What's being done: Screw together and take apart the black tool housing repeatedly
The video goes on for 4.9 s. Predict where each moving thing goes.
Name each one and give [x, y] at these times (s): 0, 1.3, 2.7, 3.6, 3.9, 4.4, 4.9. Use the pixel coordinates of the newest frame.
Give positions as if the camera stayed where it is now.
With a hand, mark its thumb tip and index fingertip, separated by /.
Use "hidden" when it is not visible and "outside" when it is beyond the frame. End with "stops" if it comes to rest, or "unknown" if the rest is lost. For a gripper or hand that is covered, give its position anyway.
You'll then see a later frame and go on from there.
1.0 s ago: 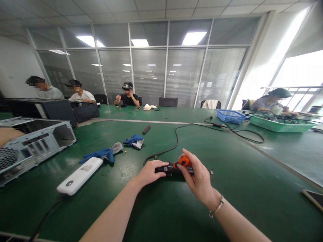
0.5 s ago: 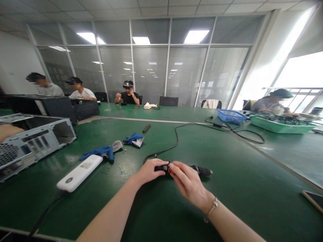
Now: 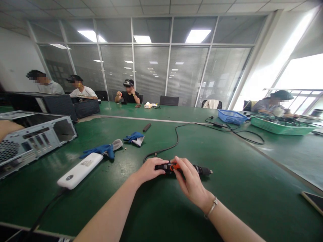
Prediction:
orange and black screwdriver: [176, 167] [175, 169] [179, 167] [188, 157] [185, 154] [178, 146] [180, 147]
black corded electric tool body: [196, 171] [196, 171] [187, 176] [184, 175] stops
black tool housing cover: [167, 167] [166, 167] [169, 171] [176, 171] stops
right hand: [178, 172]/[175, 158] [176, 174]/[174, 163] [179, 173]/[181, 163] [188, 162]/[199, 148] [183, 158]/[191, 144] [174, 148]/[178, 136] [178, 151]/[185, 136]

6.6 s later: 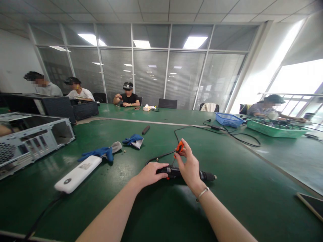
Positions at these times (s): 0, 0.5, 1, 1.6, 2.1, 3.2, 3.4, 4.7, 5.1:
orange and black screwdriver: [179, 150] [180, 150] [182, 153] [162, 158] stops
black corded electric tool body: [179, 175] [177, 176] [178, 176] [188, 174] stops
black tool housing cover: [174, 171] [172, 171] [173, 171] [186, 172] stops
left hand: [168, 177]/[170, 165] [167, 182]/[170, 165] [167, 181]/[169, 165] [166, 179]/[168, 171] [165, 179]/[167, 171] [164, 178]/[166, 175] stops
right hand: [177, 154]/[182, 141] [177, 155]/[184, 140] [178, 158]/[189, 146] [162, 162]/[162, 149] [163, 163]/[160, 150] [161, 165]/[160, 154] stops

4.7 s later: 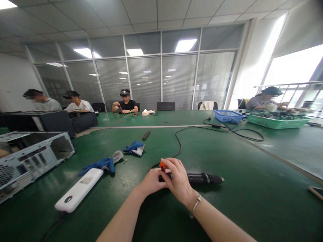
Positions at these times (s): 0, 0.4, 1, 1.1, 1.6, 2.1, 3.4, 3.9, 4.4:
orange and black screwdriver: [164, 167] [164, 167] [169, 166] [167, 181] [177, 203] [186, 204] stops
black corded electric tool body: [192, 179] [192, 178] [199, 178] [195, 178] [194, 177] [195, 178] hidden hidden [288, 172]
black tool housing cover: [189, 176] [189, 176] [178, 176] [189, 175] [184, 176] [184, 176] hidden hidden hidden
left hand: [168, 183]/[170, 182] [167, 184]/[170, 181] [170, 185]/[172, 178] [170, 185]/[172, 174] [171, 188]/[173, 170] [170, 187]/[172, 170] [163, 170]/[166, 168] stops
right hand: [164, 172]/[161, 160] [166, 172]/[161, 160] [172, 174]/[173, 157] [173, 189]/[165, 174] [184, 217]/[172, 198] [198, 182]/[193, 174] unknown

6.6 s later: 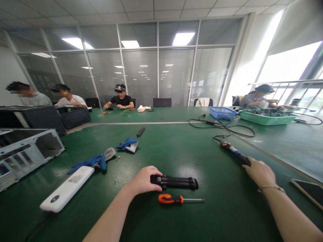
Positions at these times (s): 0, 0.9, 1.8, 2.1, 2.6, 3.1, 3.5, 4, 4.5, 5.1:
orange and black screwdriver: [176, 199] [176, 199] [176, 199] [176, 199] [176, 199] [173, 163] [173, 167] [171, 168] [167, 169] [169, 170]
black corded electric tool body: hidden [182, 166] [178, 171] [176, 173] [178, 174] [168, 175] [189, 172] [190, 174] [191, 173] [193, 174]
black tool housing cover: [175, 182] [172, 173] [173, 167] [173, 169] [173, 169] [165, 171] [163, 170] [162, 171] stops
left hand: [162, 192]/[164, 178] [159, 181]/[160, 167] [159, 174]/[162, 162] [159, 177]/[163, 163] [160, 179]/[162, 167] [160, 181]/[162, 169] [161, 181]/[162, 168] [161, 181]/[162, 169] [161, 180]/[163, 168] [162, 182]/[162, 172]

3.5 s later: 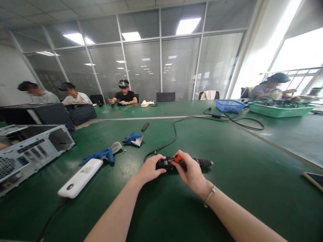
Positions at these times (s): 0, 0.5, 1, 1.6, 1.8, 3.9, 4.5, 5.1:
orange and black screwdriver: [178, 159] [176, 160] [172, 161] [174, 162] [173, 160] [170, 153] stops
black tool housing cover: [168, 163] [167, 163] [165, 164] [166, 165] [166, 165] [183, 161] stops
left hand: [166, 172]/[167, 161] [166, 172]/[167, 161] [166, 172]/[168, 160] [167, 174]/[167, 164] [168, 174]/[168, 163] [170, 163]/[173, 163] stops
right hand: [177, 164]/[177, 152] [176, 165]/[174, 153] [174, 166]/[168, 155] [174, 166]/[171, 154] [174, 165]/[173, 152] outside outside outside

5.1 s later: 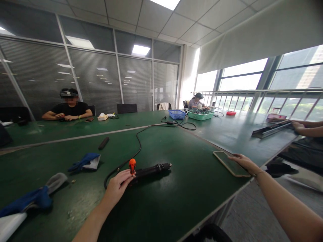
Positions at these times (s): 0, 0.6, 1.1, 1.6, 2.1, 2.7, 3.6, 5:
orange and black screwdriver: [133, 168] [133, 168] [132, 169] [131, 168] [131, 165] [133, 167] [140, 162] [138, 160]
black corded electric tool body: [150, 172] [150, 172] [150, 172] [150, 172] [156, 169] [159, 172] [145, 178] [160, 168]
black tool housing cover: [145, 171] [145, 171] [145, 171] [145, 171] [126, 177] [129, 180] [139, 176] [135, 177]
left hand: [132, 178]/[136, 176] [132, 178]/[136, 177] [133, 179]/[136, 177] [132, 178]/[135, 177] [130, 182]/[131, 173] [129, 190]/[129, 175] [130, 186]/[130, 177] [132, 183]/[131, 174]
right hand: [228, 156]/[232, 156] [229, 161]/[232, 154] [236, 154]/[237, 152] [165, 157]/[169, 139] [131, 170]/[127, 156] [134, 173]/[130, 158] [141, 167]/[142, 152] [136, 166]/[134, 153]

